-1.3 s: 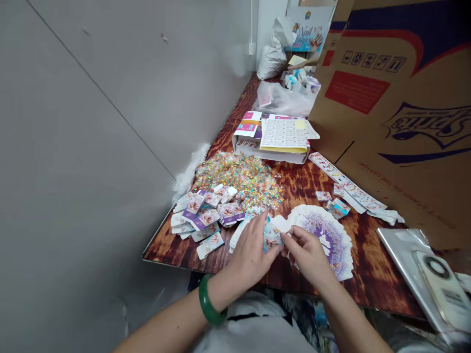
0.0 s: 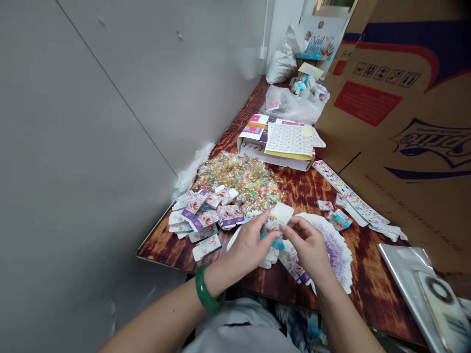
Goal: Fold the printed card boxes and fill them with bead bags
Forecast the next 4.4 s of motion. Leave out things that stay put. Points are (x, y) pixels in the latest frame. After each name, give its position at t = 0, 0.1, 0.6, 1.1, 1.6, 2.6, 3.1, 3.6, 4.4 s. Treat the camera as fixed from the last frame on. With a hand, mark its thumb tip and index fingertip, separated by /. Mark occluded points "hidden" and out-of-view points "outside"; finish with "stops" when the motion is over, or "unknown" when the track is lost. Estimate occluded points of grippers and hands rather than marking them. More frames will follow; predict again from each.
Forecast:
white and blue card box: (276, 226) (279, 227) (271, 247) (264, 229) (264, 231) (220, 206) stops
white and blue card box: hidden hidden hidden hidden hidden hidden (272, 217) (280, 212) (268, 228)
left hand: (281, 231)/(283, 213) (279, 229)/(283, 211) (272, 232)/(277, 222) (264, 240)/(263, 213) (259, 239)/(262, 213) unknown
right hand: (284, 227)/(287, 227) (287, 224)/(292, 214) (281, 234)/(279, 231) (267, 227)/(269, 213) (267, 218)/(267, 220) (271, 224)/(271, 217) (276, 221)/(276, 216) (279, 216)/(279, 211) (270, 220)/(268, 226)

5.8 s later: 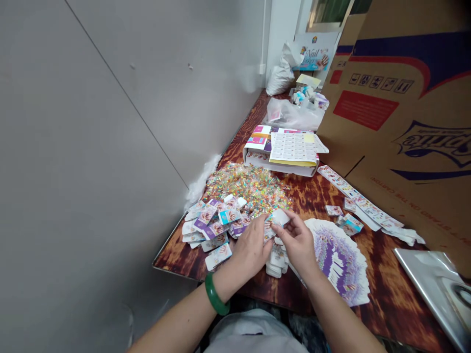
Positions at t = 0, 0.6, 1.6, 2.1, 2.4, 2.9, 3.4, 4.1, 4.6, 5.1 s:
white and blue card box: (274, 224) (271, 227) (228, 223) (206, 220) stops
white and blue card box: hidden hidden (284, 239) (284, 217) (269, 223) (276, 233) (273, 230) (270, 223) (268, 227) (266, 225)
left hand: (268, 239)/(268, 216) (266, 240)/(268, 217) (221, 219)/(211, 202) (269, 230)/(260, 209) (269, 236)/(266, 209) (277, 242)/(275, 226) (267, 225)/(268, 207) (269, 228)/(267, 205) (272, 237)/(269, 207) (264, 236)/(267, 212)
right hand: (275, 225)/(279, 209) (277, 222)/(277, 220) (282, 234)/(282, 228) (288, 210)/(287, 212) (278, 218)/(278, 221) (276, 226)/(279, 230) (274, 222)/(284, 214) (277, 221)/(281, 208) (273, 227)/(276, 226) (270, 227)/(268, 219)

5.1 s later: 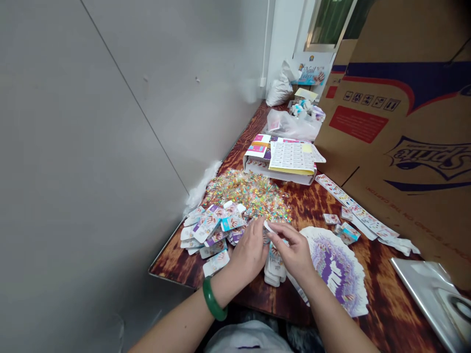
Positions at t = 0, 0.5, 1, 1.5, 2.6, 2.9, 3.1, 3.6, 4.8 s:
white and blue card box: (266, 231) (262, 229) (253, 213) (246, 202) stops
white and blue card box: hidden hidden (283, 251) (290, 245) (275, 238) (274, 238) (275, 238) (271, 250) (235, 216)
left hand: (263, 243)/(267, 218) (262, 241)/(263, 215) (225, 220)/(218, 198) (276, 247)/(272, 237) (277, 249)/(274, 229) (276, 238)/(278, 230) (276, 239)/(274, 221) (274, 244)/(274, 234) (237, 225)/(236, 207)
right hand: (270, 234)/(267, 225) (267, 235)/(262, 222) (284, 247)/(279, 234) (290, 235)/(289, 235) (276, 232)/(282, 235) (275, 232)/(278, 225) (280, 229)/(286, 222) (276, 237)/(279, 244) (282, 225)/(283, 220)

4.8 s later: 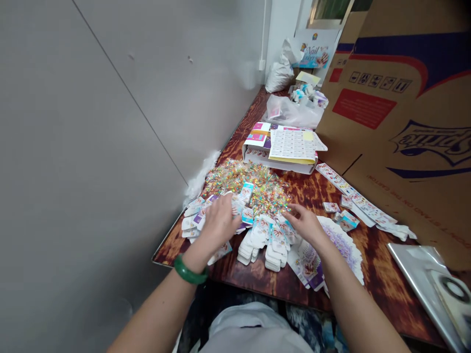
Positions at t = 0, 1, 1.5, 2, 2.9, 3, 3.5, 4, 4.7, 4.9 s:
white and blue card box: (235, 206) (225, 224) stops
white and blue card box: (286, 228) (280, 224) (280, 230) (273, 229) (268, 233) (267, 224) (268, 223) (257, 215) (194, 210) (194, 210)
left hand: (238, 215)/(236, 196) (278, 237)/(277, 212) (278, 237)/(278, 218) (271, 230)/(274, 229) (274, 224)/(270, 212) (277, 233)/(268, 207) (266, 232)/(269, 215) (260, 224)/(258, 205) (244, 213)/(239, 199) (287, 244)/(275, 226)
right hand: (283, 214)/(284, 209) (286, 218)/(289, 226) (283, 219)/(285, 223) (278, 219)/(279, 224) (274, 220)/(276, 225) (274, 216)/(275, 213) (276, 215)/(278, 216) (260, 233)/(262, 206) (279, 231)/(280, 225) (283, 230)/(283, 223)

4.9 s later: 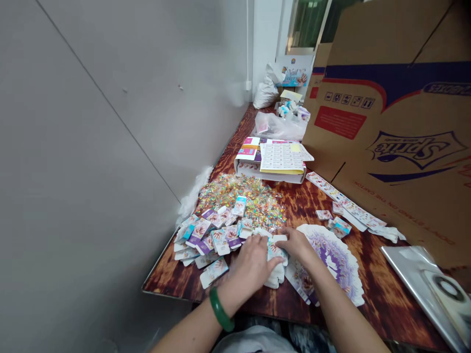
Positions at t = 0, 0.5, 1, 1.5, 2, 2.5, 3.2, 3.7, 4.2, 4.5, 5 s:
white and blue card box: (277, 247) (276, 240) (274, 245) (270, 259) (271, 233) (270, 248) (271, 238) (240, 222) (219, 222) (206, 221) (206, 221)
white and blue card box: hidden hidden hidden hidden hidden hidden hidden hidden hidden (273, 247) (268, 235)
left hand: (282, 258)/(270, 239) (277, 255)/(271, 227) (266, 257)/(271, 235) (272, 255)/(276, 250) (270, 231)/(264, 219) (269, 237)/(271, 230) (266, 248)/(269, 228) (239, 233)/(236, 217) (237, 224)/(230, 210) (254, 232)/(251, 222) (276, 242)/(276, 246)
right hand: (278, 242)/(278, 235) (280, 227)/(282, 226) (275, 240)/(275, 240) (280, 242)/(277, 245) (279, 228)/(280, 218) (276, 236)/(275, 236) (274, 227)/(275, 226) (275, 227)/(272, 220) (275, 244)/(277, 231) (281, 247)/(275, 237) (282, 240)/(275, 233)

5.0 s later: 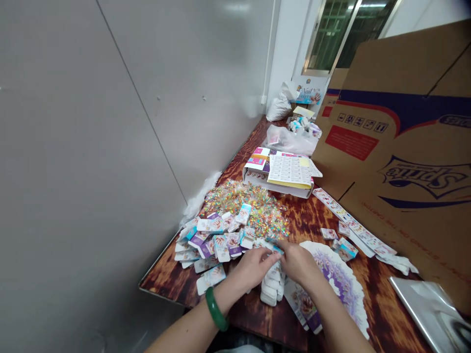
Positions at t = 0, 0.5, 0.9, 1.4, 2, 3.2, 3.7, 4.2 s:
white and blue card box: (271, 248) (274, 245) (266, 245) (274, 259) (273, 252) (272, 251) (274, 254) (266, 248)
right hand: (285, 255)/(278, 246) (288, 244)/(287, 230) (273, 262)/(266, 250) (276, 251)/(270, 237) (280, 242)/(277, 244) (274, 245)/(276, 244) (279, 246)/(278, 241) (276, 249)/(270, 237)

